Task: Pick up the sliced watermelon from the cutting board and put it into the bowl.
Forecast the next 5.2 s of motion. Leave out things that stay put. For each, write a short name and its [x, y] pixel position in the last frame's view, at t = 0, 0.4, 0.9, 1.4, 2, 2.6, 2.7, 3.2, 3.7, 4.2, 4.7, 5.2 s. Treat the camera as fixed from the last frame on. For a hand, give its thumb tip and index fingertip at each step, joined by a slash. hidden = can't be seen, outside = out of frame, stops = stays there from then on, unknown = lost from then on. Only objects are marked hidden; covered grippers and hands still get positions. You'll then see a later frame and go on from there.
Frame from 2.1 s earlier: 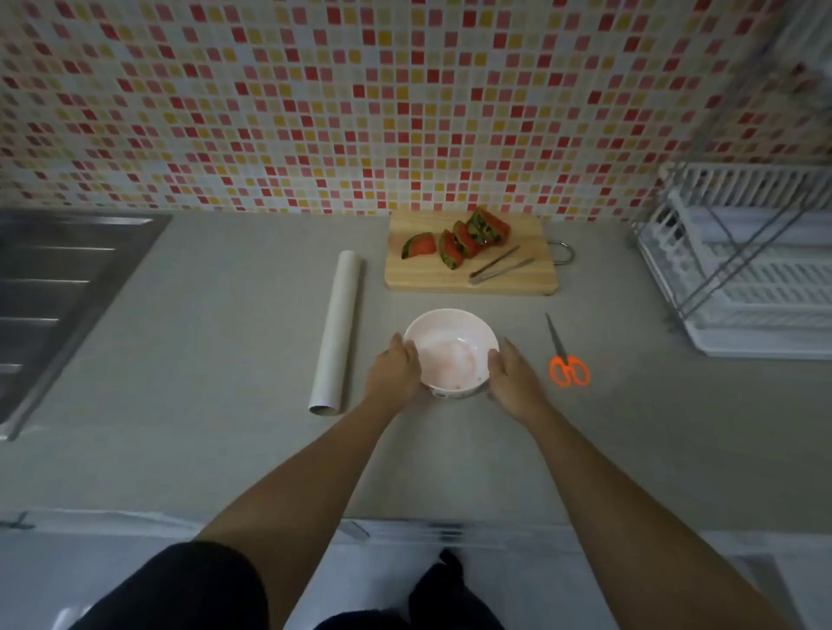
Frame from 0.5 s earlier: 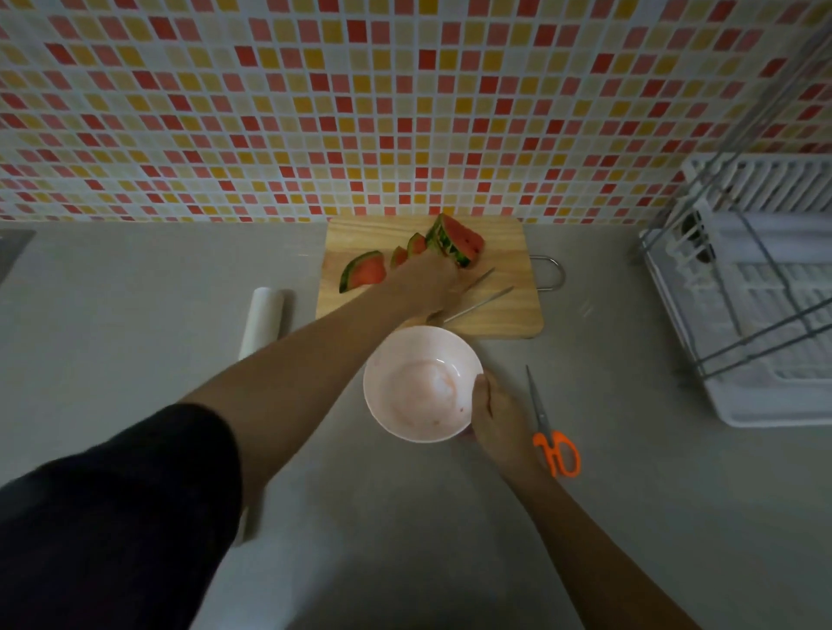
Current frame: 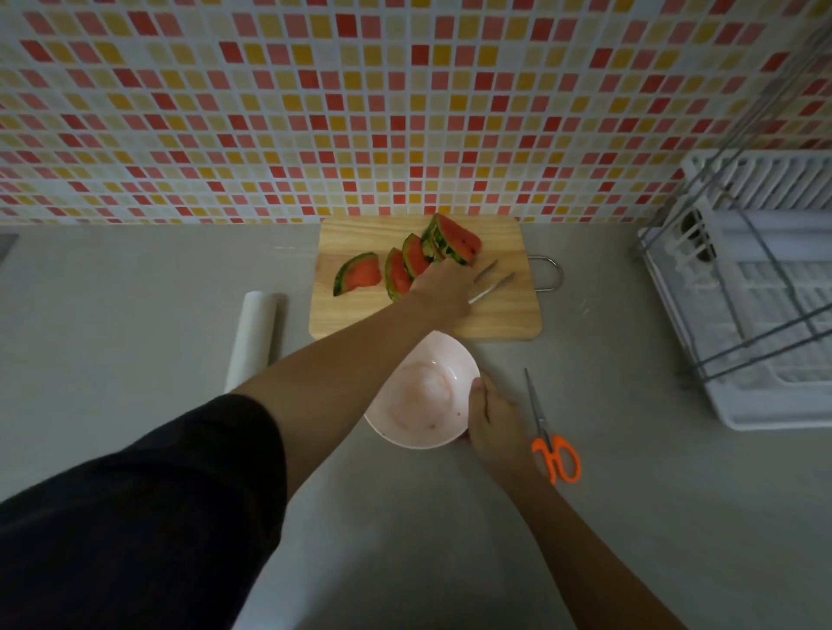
metal tongs: [478, 286] [428, 239] [433, 262] [433, 261] [418, 269] [408, 266] [394, 289] [372, 386] [373, 378] [384, 367] [402, 256] [412, 230]
watermelon slice: [456, 238] [456, 238] [456, 238] [456, 238] [454, 239] [456, 236] [449, 259] [428, 382] [412, 393] stops
left hand: [469, 297]/[452, 297] [416, 250]/[406, 269] [427, 261]/[416, 281] [424, 259]/[419, 270] [407, 273]/[405, 277] [395, 272]/[391, 282] [377, 294]/[370, 305] [358, 386]/[347, 397] [378, 371]/[329, 374] [396, 370]/[337, 367] [415, 261]/[374, 277] [392, 222]/[385, 236]
right hand: [478, 381]/[462, 388] [477, 377]/[461, 370] [479, 374]/[462, 370] [479, 373]/[461, 369] [478, 371]/[462, 362] [480, 368]/[461, 363] [481, 367]/[461, 362] [487, 357]/[470, 359] [486, 358]/[471, 358] [486, 358]/[467, 362] stops

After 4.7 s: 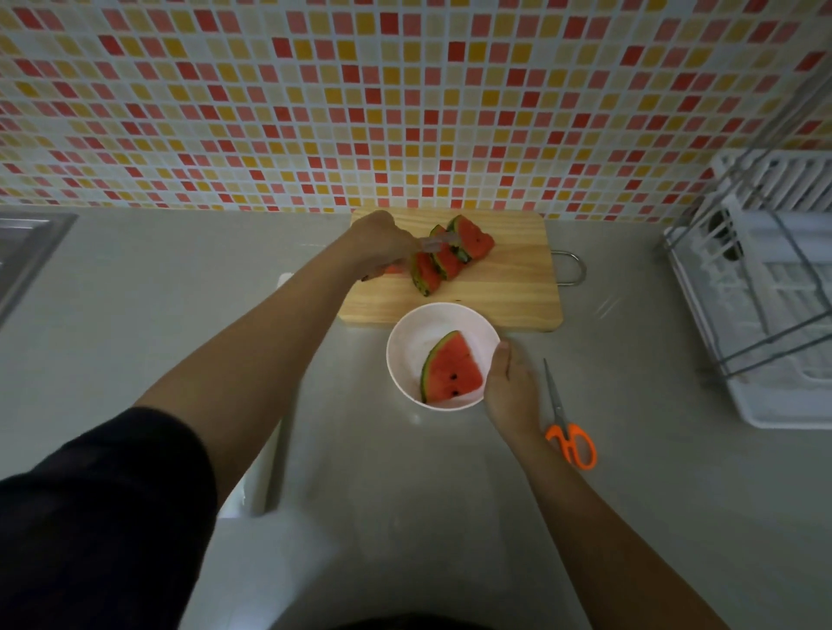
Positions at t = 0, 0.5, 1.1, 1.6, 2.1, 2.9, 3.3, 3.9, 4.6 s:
metal tongs: [429, 243] [439, 220] [434, 223] [408, 303] [428, 331] [414, 239] [409, 243] [422, 338] [401, 271]
watermelon slice: [472, 238] [472, 238] [473, 235] [453, 323] [458, 370] [434, 368] stops
watermelon slice: [446, 256] [446, 256] [446, 256] [446, 256] [446, 256] [450, 251] [457, 252] [461, 364] [449, 366]
left hand: [441, 246]/[402, 259] [420, 211]/[413, 224] [421, 225]/[419, 236] [377, 316]/[374, 331] [418, 328]/[405, 325] [397, 244]/[383, 245] [391, 259]/[386, 267] [409, 334]/[402, 336] [394, 277]/[379, 299]

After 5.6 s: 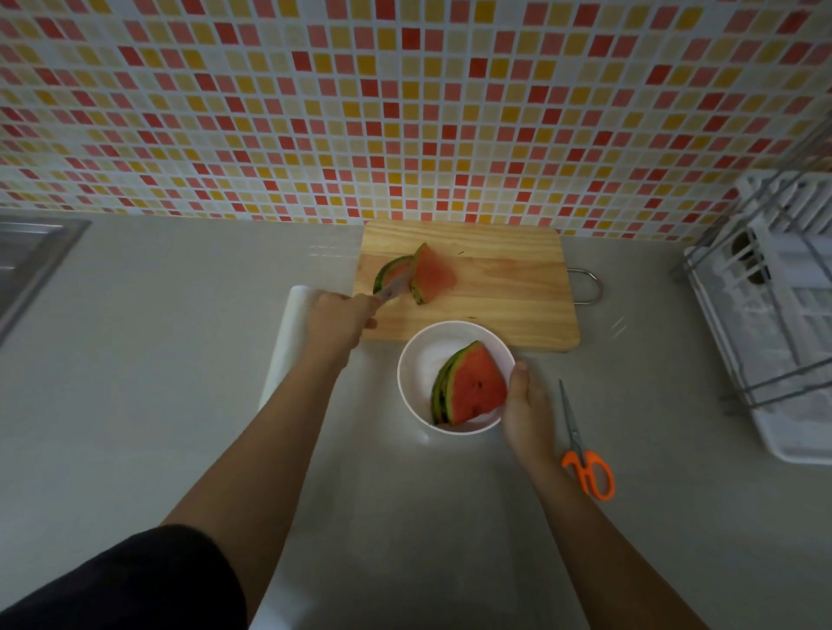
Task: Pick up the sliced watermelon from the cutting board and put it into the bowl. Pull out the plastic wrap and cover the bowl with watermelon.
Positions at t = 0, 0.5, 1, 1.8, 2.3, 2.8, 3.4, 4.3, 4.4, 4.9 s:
metal tongs: [390, 290] [388, 302] [418, 406] [355, 279] [370, 276] [388, 290] [408, 371] [409, 321] [398, 298] [391, 257]
watermelon slice: [430, 273] [424, 269] [480, 365] [485, 376] stops
small watermelon slice: [390, 273] [390, 273] [390, 273] [390, 273] [405, 274] [430, 277] [439, 357] [439, 372] stops
left hand: [378, 294]/[371, 315] [383, 309]/[384, 321] [409, 416]/[410, 418] [345, 294]/[346, 309] [359, 285]/[358, 283] [376, 304]/[380, 310] [399, 381]/[378, 400] [392, 336]/[383, 361] [384, 318]/[379, 332] [376, 281]/[373, 272]

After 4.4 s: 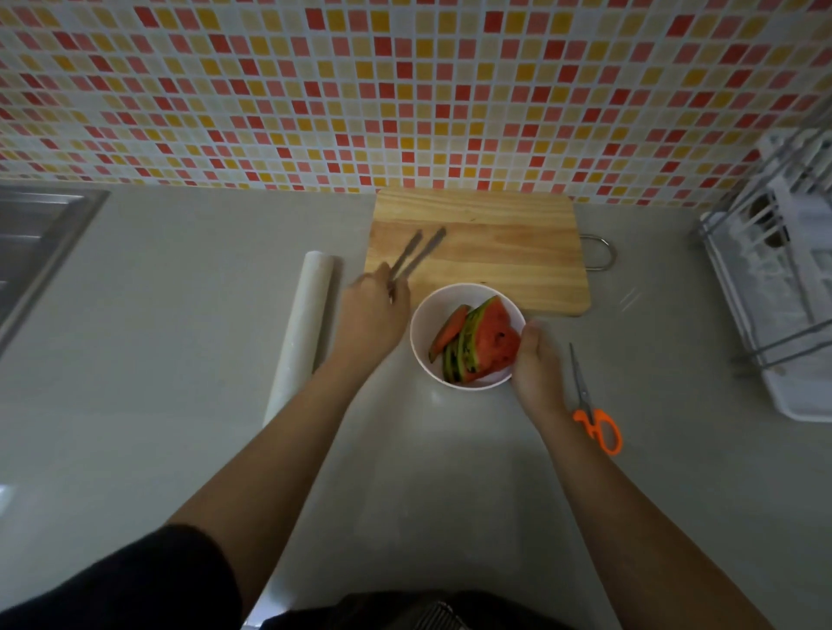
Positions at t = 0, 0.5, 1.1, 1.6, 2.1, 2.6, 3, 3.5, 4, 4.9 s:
metal tongs: [411, 260] [403, 224] [403, 235] stops
pale pink bowl: [468, 336] [468, 336] [468, 336] [468, 336] [464, 362] [461, 388] [467, 390] stops
roll of plastic wrap: [294, 361] [294, 361] [294, 361] [294, 361] [294, 361] [294, 361] [294, 361] [309, 359] [322, 357] [371, 271]
left hand: [397, 277]/[392, 292] [388, 246]/[385, 238] [392, 231]/[395, 255] [445, 325]/[442, 304] [448, 424]/[440, 335] [414, 397]/[408, 345] [375, 371]/[381, 357] [282, 317]/[293, 341] [313, 341]/[308, 365] [352, 259]/[358, 246]
right hand: [534, 322]/[510, 337] [536, 324]/[511, 339] [535, 323]/[509, 334] [535, 322]/[514, 334] [534, 346]/[512, 355] [532, 370]/[514, 377] [532, 371]/[513, 377] [531, 370]/[517, 374] [533, 370]/[519, 375] [499, 235]/[483, 221]

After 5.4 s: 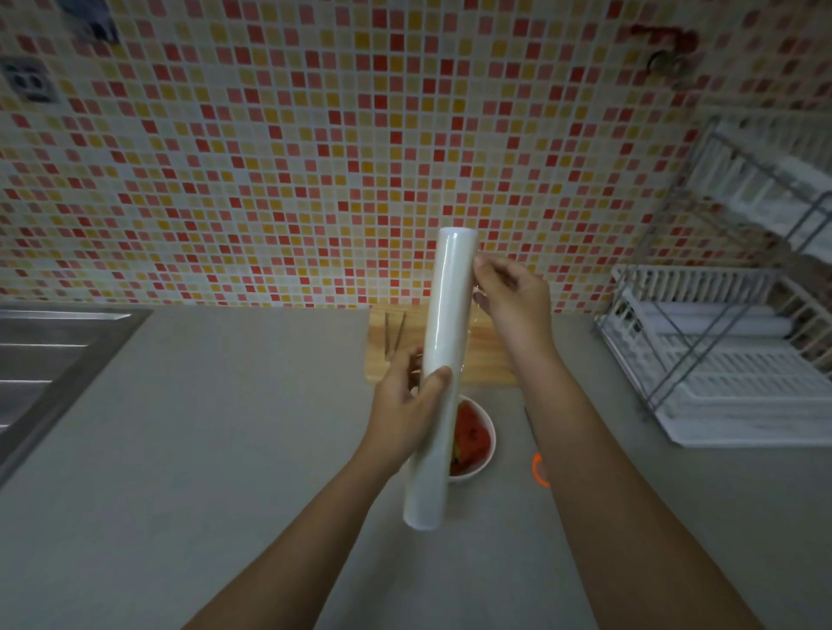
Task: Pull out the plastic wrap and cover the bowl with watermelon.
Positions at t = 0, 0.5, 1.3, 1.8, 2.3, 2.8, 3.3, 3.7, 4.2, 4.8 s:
roll of plastic wrap: [442, 377] [468, 372] [442, 346] [443, 335] [435, 309] [429, 292] [439, 339] [439, 380] [446, 410] [443, 424]
left hand: [444, 369]/[438, 343] [466, 333]/[483, 338] [444, 320]/[456, 317] [445, 313]/[458, 317] [440, 290]/[452, 306] [433, 277]/[446, 295] [445, 305]/[459, 318] [445, 335]/[450, 332] [439, 352]/[467, 383] [444, 381]/[459, 401]
right hand: [478, 255]/[474, 253] [513, 225]/[514, 220] [480, 323]/[480, 327] [472, 363]/[472, 375] [465, 401]/[468, 403] [453, 422]/[456, 411] [505, 346]/[460, 354] [483, 317]/[472, 342] [504, 349]/[494, 364] [515, 370]/[506, 385]

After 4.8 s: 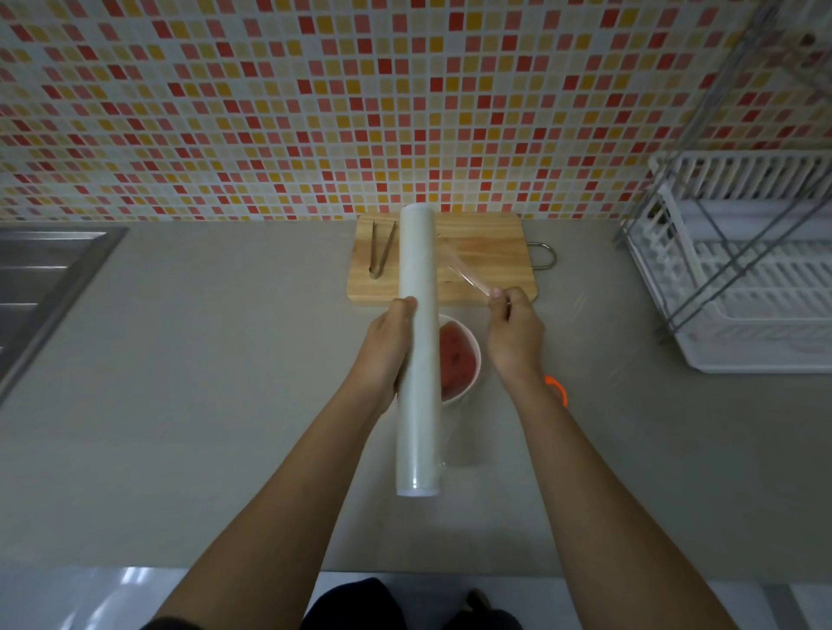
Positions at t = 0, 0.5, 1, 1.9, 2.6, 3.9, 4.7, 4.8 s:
roll of plastic wrap: [419, 348] [416, 325] [412, 290] [403, 333] [407, 339] [373, 360] [362, 364] [361, 364]
left hand: [412, 302]/[433, 324] [413, 282]/[423, 305] [410, 257]/[418, 272] [427, 290]/[409, 299] [427, 304]/[410, 305] [387, 325]/[381, 332] [364, 331]/[365, 320] [364, 331]/[356, 313]
right hand: [501, 288]/[491, 305] [472, 303]/[458, 320] [469, 306]/[449, 337] [492, 293]/[464, 317] [479, 301]/[462, 313] [486, 328]/[473, 346] [481, 333]/[465, 347] [476, 337]/[466, 351]

